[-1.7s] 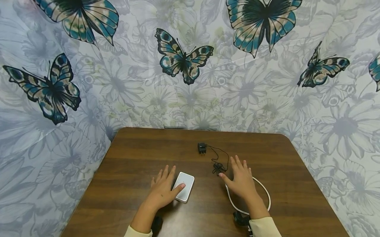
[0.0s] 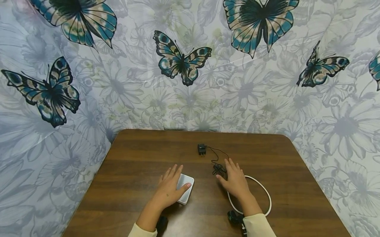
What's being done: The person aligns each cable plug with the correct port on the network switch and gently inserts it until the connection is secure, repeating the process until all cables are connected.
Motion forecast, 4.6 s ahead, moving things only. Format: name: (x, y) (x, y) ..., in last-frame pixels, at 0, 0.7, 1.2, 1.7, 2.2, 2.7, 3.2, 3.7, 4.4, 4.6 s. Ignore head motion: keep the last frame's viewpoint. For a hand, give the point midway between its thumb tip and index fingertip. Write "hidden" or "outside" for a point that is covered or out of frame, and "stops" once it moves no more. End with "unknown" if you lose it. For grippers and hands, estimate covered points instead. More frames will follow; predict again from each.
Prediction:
black power adapter with cable: (217, 167) (217, 167) (217, 167) (217, 167) (216, 167) (215, 166) (215, 166) (213, 165) (210, 165) (210, 164)
left hand: (186, 175) (187, 176) (187, 176) (188, 176) (189, 175) (189, 175) (194, 176) (200, 177) (208, 178) (209, 177)

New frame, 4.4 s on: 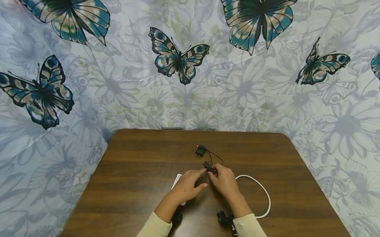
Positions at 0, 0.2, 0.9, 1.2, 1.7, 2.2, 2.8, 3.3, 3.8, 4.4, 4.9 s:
left hand: (207, 178) (207, 178) (207, 176) (206, 175) (205, 172) (205, 174) (206, 174) (206, 174) (206, 170) (205, 165) (206, 164)
right hand: (210, 172) (210, 173) (207, 174) (206, 173) (206, 171) (210, 169) (215, 162) (209, 164) (206, 167) (203, 171) (203, 174)

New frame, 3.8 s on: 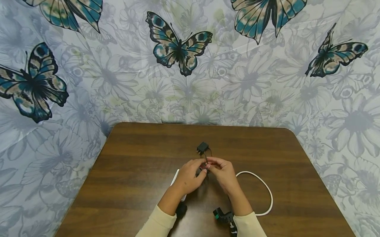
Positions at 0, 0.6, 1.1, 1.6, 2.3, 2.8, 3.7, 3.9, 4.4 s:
black power adapter with cable: (206, 163) (206, 161) (206, 160) (208, 161) (213, 165) (213, 167) (208, 176) stops
left hand: (206, 167) (205, 162) (206, 161) (209, 167) (214, 175) (216, 177) (204, 175) (202, 176) (197, 178)
right hand: (207, 164) (203, 168) (203, 172) (212, 160) (217, 153) (223, 152) (222, 154) stops

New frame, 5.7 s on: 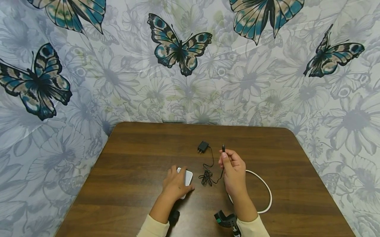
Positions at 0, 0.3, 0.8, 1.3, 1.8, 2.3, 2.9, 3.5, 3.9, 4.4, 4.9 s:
small white network switch: (186, 179) (186, 178) (186, 177) (186, 178) (186, 178) (187, 176) (191, 174) (189, 177) (192, 177) (192, 172) (195, 180)
left hand: (190, 179) (189, 179) (188, 179) (191, 182) (188, 178) (186, 180) (190, 174) (192, 171) (194, 169) (196, 168) (197, 168)
right hand: (221, 154) (221, 153) (221, 154) (221, 154) (221, 155) (221, 155) (219, 155) (212, 161) (208, 165) (203, 169) (203, 171)

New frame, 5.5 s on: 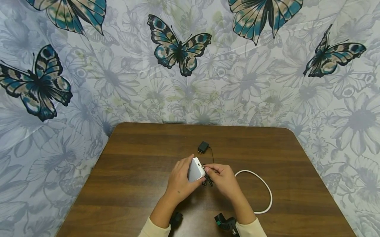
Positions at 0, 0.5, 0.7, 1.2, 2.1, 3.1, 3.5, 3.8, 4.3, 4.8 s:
small white network switch: (196, 170) (196, 172) (197, 173) (198, 175) (197, 177) stops
left hand: (199, 167) (201, 170) (202, 171) (204, 173) (205, 177) (205, 181) (205, 181) (204, 181) (203, 180) (201, 178)

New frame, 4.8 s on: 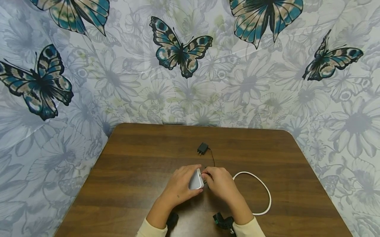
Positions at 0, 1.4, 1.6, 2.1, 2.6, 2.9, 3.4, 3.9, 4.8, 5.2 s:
small white network switch: (196, 180) (196, 182) (196, 181) (196, 183) (196, 183) (189, 179) (188, 179) stops
left hand: (202, 179) (202, 182) (202, 182) (202, 186) (201, 186) (194, 181) (191, 181) (189, 181) (187, 184) (188, 185)
right hand: (201, 177) (202, 177) (204, 178) (202, 179) (201, 178) (210, 174) (213, 171) (215, 169) (217, 172) (217, 173)

